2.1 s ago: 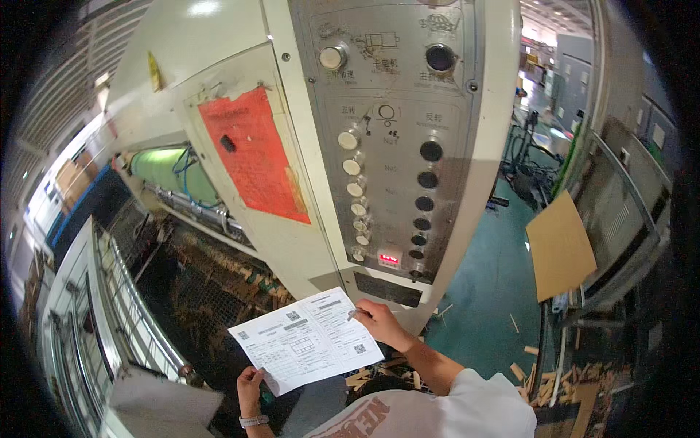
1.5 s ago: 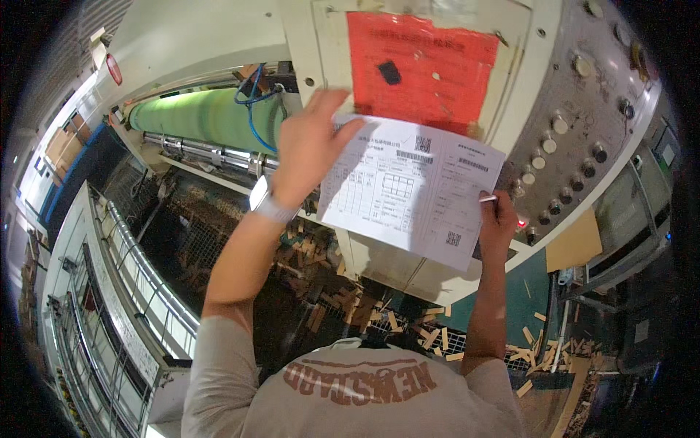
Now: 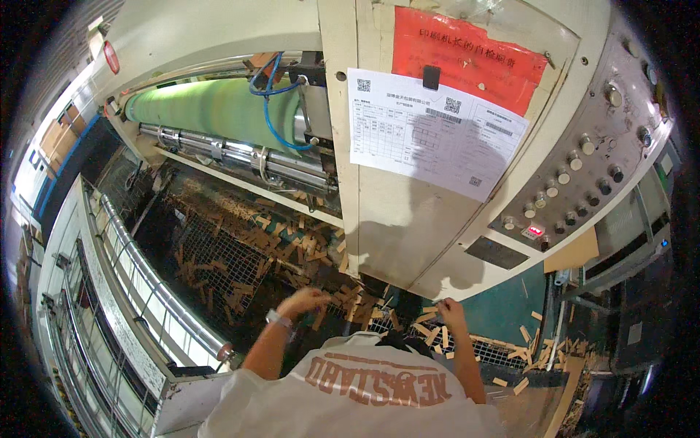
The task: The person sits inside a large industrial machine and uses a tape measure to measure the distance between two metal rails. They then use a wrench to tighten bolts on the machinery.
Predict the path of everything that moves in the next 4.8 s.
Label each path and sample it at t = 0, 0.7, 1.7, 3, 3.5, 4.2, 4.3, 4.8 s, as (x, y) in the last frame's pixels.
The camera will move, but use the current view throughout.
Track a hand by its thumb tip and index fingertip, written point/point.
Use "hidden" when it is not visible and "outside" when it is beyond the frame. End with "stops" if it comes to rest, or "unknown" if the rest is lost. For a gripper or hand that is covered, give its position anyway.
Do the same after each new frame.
thin white cigarette: (437, 301) (372, 314) (306, 307) (246, 248) (228, 284) (251, 264) (250, 261) (252, 268)
adjustable wrench with dark handle: hidden hidden hidden hidden hidden hidden (305, 223) (315, 243)
left hand: (330, 299)/(324, 301) (362, 315)/(365, 316) (289, 314)/(291, 320) (240, 252)/(243, 257) (225, 290)/(227, 293) (244, 271)/(245, 277) (243, 267)/(244, 274) (244, 274)/(243, 279)
right hand: (440, 304)/(441, 307) (376, 320)/(378, 320) (329, 307)/(330, 307) (290, 221)/(294, 223) (320, 217)/(328, 212) (309, 220)/(312, 223) (302, 225)/(302, 229) (300, 255)/(298, 260)

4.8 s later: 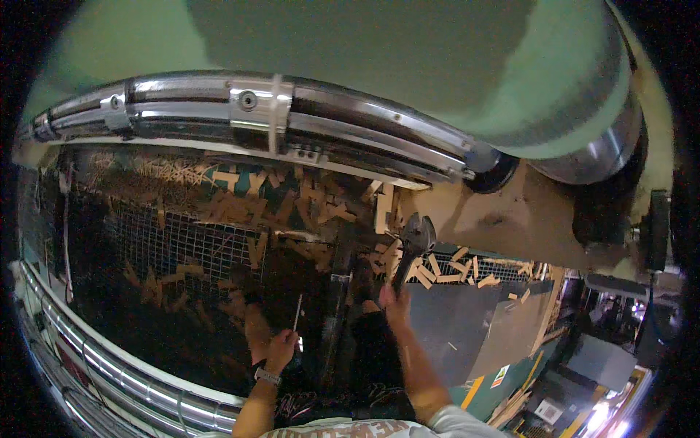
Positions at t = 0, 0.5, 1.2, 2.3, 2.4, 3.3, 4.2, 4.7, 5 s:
thin white cigarette: (297, 313) (301, 311) (303, 312) (301, 312) (303, 310) (314, 306) (306, 315) (300, 311) (299, 311)
adjustable wrench with dark handle: (407, 257) (441, 197) (460, 214) (430, 189) (436, 187) (445, 218) (440, 211) (438, 196) (433, 192)
left hand: (296, 334)/(295, 338) (300, 333)/(294, 335) (296, 332)/(298, 336) (299, 332)/(294, 331) (300, 330)/(296, 330) (313, 322)/(313, 325) (301, 333)/(296, 333) (294, 329)/(292, 333) (295, 329)/(292, 329)
right hand: (390, 286)/(387, 292) (421, 212)/(421, 213) (451, 235)/(448, 245) (422, 188)/(419, 189) (432, 183)/(426, 185) (441, 225)/(442, 236) (433, 227)/(425, 227) (426, 197)/(420, 202) (423, 192)/(418, 198)

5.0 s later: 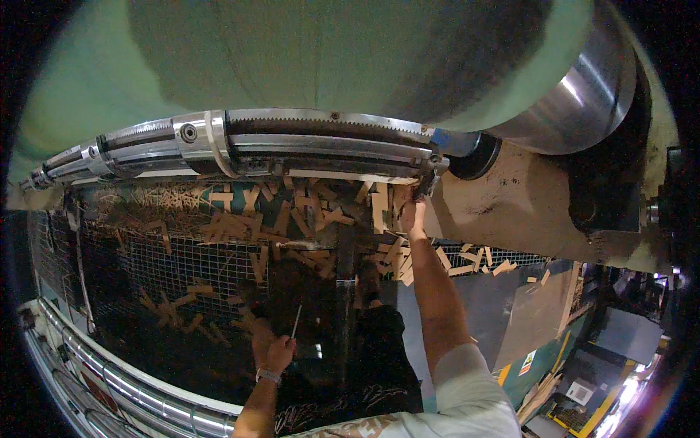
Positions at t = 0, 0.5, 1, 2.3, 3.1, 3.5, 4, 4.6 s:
thin white cigarette: (296, 322) (303, 323) (307, 321) (295, 322) (293, 324) (296, 322) (296, 317) (313, 322)
adjustable wrench with dark handle: (422, 186) (429, 181) (433, 206) (479, 221) (420, 193) (433, 173) (449, 173) (464, 208)
left hand: (293, 340)/(291, 340) (300, 340)/(296, 342) (306, 339)/(304, 340) (290, 340)/(286, 343) (288, 341)/(284, 340) (293, 338)/(290, 341) (295, 335)/(292, 339) (307, 340)/(304, 340)
right hand: (410, 188)/(408, 194) (421, 180)/(415, 184) (427, 208)/(427, 217) (475, 233)/(469, 233) (405, 202)/(410, 191) (417, 173)/(420, 166) (419, 174)/(422, 171) (455, 226)/(452, 229)

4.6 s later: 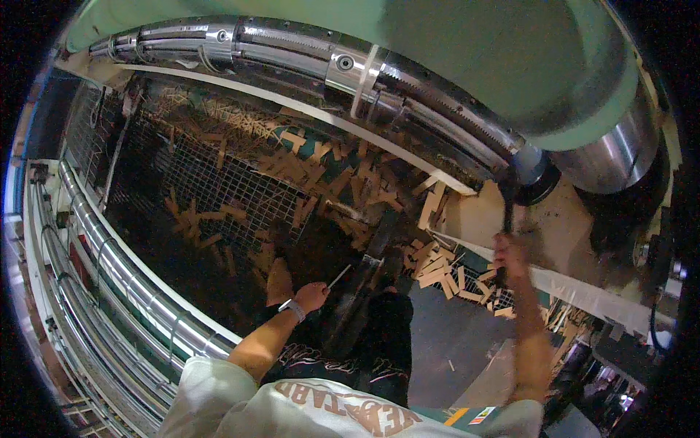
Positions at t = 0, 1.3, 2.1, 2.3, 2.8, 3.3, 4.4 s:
thin white cigarette: (339, 277) (322, 274) (324, 279) (326, 280) (327, 283) (332, 290) (319, 284)
adjustable wrench with dark handle: (507, 221) (481, 197) (496, 197) (495, 193) (488, 196) (493, 225) (491, 229)
left hand: (327, 290)/(323, 291) (311, 285)/(308, 282) (315, 293)/(311, 292) (316, 293)/(314, 294) (318, 299)/(314, 299) (324, 302)/(319, 304) (311, 298)/(306, 300)
right hand: (496, 233)/(493, 235) (474, 192)/(471, 198) (483, 189)/(481, 192) (477, 185)/(480, 187) (476, 191)/(471, 197) (493, 237)/(479, 247) (493, 236)/(480, 248)

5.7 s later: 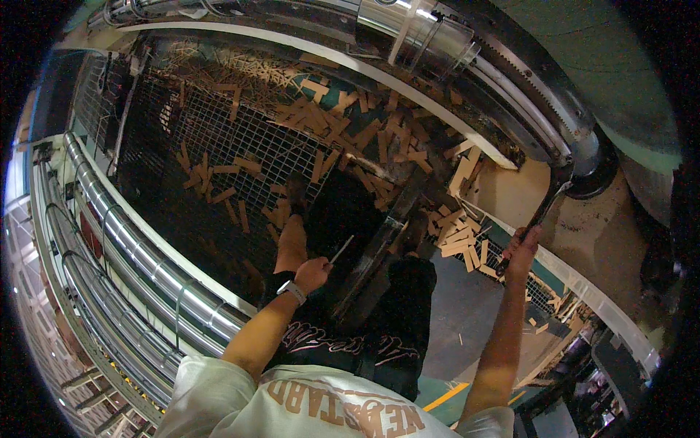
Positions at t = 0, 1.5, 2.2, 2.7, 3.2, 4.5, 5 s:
thin white cigarette: (341, 250) (341, 247) (332, 240) (304, 210) (294, 184) hidden (411, 243)
adjustable wrench with dark handle: (538, 218) (536, 195) (436, 157) hidden hidden hidden hidden
green tape measure: hidden hidden hidden hidden hidden (272, 213) (322, 209)
left hand: (330, 265)/(326, 266) (329, 260)/(327, 262) (324, 256)/(321, 257) (303, 232)/(304, 232) (296, 206)/(300, 207) (288, 189)/(289, 185) (346, 202)/(347, 196)
right hand: (537, 226)/(520, 233) (528, 204)/(509, 208) (431, 184)/(444, 178) (381, 80)/(387, 76) (431, 176)/(439, 170) (440, 330)/(436, 330) (446, 258)/(437, 244)

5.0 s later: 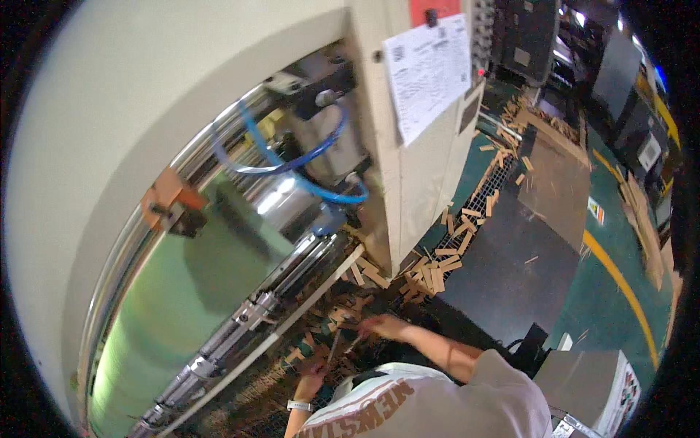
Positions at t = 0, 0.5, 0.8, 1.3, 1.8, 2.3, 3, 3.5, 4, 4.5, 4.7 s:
thin white cigarette: (353, 344) (415, 284) (367, 318) (360, 319) (344, 337) (278, 387) (268, 378) (263, 374) hidden hidden hidden
green tape measure: (325, 379) (382, 338) (371, 342) (371, 354) (366, 381) (355, 432) outside outside outside outside outside
left hand: (324, 368)/(325, 366) (387, 308)/(388, 311) (376, 305)/(372, 305) (378, 316)/(376, 315) (357, 352)/(355, 349) (337, 427)/(342, 425) outside outside outside outside (313, 437)/(317, 437)
right hand: (365, 327)/(363, 328) (406, 297)/(399, 304) (374, 331)/(368, 318) (369, 340)/(360, 329) (360, 354)/(363, 349) (289, 395)/(292, 392) (299, 370)/(309, 365) (271, 380)/(274, 378) (283, 302)/(286, 297) (290, 289)/(288, 283) (291, 288)/(289, 280)

